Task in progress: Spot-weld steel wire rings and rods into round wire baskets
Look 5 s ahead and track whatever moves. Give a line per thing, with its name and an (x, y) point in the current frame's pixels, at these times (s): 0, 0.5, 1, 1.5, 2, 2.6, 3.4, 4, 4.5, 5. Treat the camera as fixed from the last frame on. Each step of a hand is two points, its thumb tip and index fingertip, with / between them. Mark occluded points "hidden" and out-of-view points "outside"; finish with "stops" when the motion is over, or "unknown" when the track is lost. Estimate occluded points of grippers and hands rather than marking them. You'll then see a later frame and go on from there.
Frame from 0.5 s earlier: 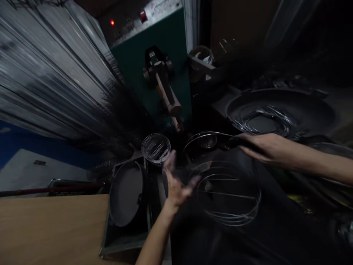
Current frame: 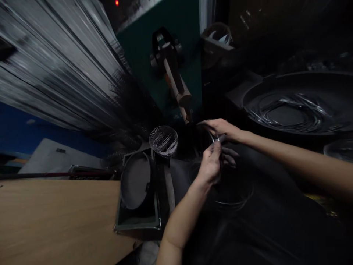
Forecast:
round wire basket frame: (229, 188) (229, 188) (229, 188) (221, 184) (193, 141) (184, 128) (186, 131) (184, 131) (186, 131) (211, 148)
steel wire ring: (208, 140) (215, 142) (217, 145) (216, 149) (200, 119) (193, 120) (194, 119) (196, 117) (197, 115) hidden
left hand: (219, 139)/(226, 137) (219, 143)/(222, 148) (226, 143)/(229, 146) (215, 195)/(208, 174) (199, 147)/(182, 135) (191, 135)/(175, 121) (187, 135)/(175, 125) (182, 134)/(169, 124) (186, 144)/(174, 124) (198, 136)/(203, 144)
right hand: (204, 129)/(195, 126) (206, 122)/(203, 120) (219, 172)/(217, 173) (208, 167)/(212, 164) (192, 119)/(196, 120) (185, 112)/(190, 110) (186, 107)/(192, 108) (181, 107)/(188, 109) (191, 97)/(196, 100) (217, 152)/(212, 152)

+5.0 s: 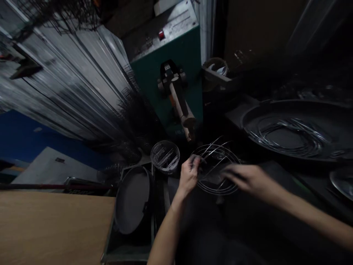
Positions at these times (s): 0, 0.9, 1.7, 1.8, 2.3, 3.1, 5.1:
round wire basket frame: (217, 169) (241, 246) (225, 211) (224, 210) (223, 209) (226, 202) (196, 160)
left hand: (202, 154)/(207, 162) (200, 173)/(205, 164) (184, 146)/(189, 142) (184, 145)/(189, 142) (184, 144)/(188, 142) (185, 144)/(185, 144) (174, 158)/(177, 164)
right hand: (221, 172)/(216, 172) (230, 170)/(216, 162) (209, 141)/(200, 139) (209, 141)/(200, 139) (207, 141)/(199, 137) (203, 138)/(204, 139) unknown

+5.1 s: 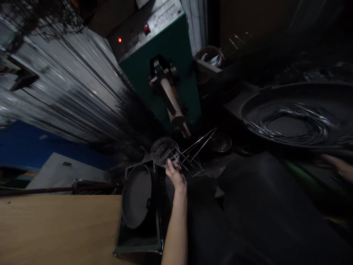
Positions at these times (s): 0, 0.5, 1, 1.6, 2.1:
round wire basket frame: (190, 158) (184, 160) (181, 159) stops
left hand: (168, 159)/(173, 163) (161, 161)/(167, 169) (159, 160)/(166, 164) (159, 157)/(166, 159) (157, 157)/(163, 157)

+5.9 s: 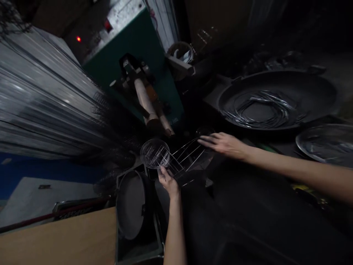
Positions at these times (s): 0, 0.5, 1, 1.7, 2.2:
round wire basket frame: (188, 160) (178, 162) (170, 162) (167, 161) (167, 161)
left hand: (160, 166)/(164, 169) (153, 170)/(158, 173) (147, 170)/(154, 173) (145, 168)/(153, 172) (144, 166)/(151, 170)

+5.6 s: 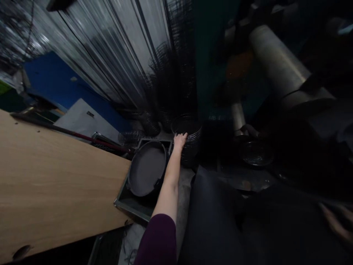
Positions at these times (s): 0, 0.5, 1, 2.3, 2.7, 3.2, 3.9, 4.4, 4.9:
round wire basket frame: (186, 131) (191, 122) (221, 174) (289, 228) (289, 228) (289, 228) (271, 193) (272, 170) (266, 160)
steel wire ring: hidden hidden hidden hidden hidden outside (297, 162) (288, 141) hidden
left hand: (184, 136)/(187, 134) (180, 119)/(181, 119) (177, 162)/(180, 170) (259, 221)/(247, 187) unknown

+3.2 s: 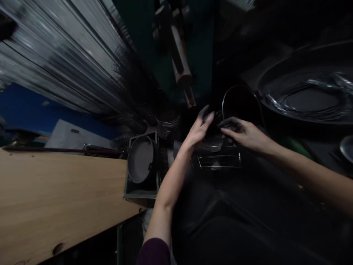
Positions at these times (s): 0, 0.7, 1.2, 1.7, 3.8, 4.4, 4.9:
round wire basket frame: (217, 157) (203, 140) (198, 126) (195, 121) (199, 117) (199, 117) (195, 124)
steel wire ring: (242, 110) (190, 116) (188, 107) hidden (210, 96) hidden hidden
steel wire ring: hidden hidden hidden hidden hidden (239, 96) (198, 100)
left hand: (216, 121)/(212, 112) (201, 141)/(185, 124) (200, 128)/(181, 111) (194, 123)/(176, 105) (292, 122)/(295, 109) (266, 89)/(266, 89) (186, 120)/(173, 104)
right hand: (216, 131)/(218, 129) (192, 109)/(195, 111) (188, 100)/(191, 100) unknown

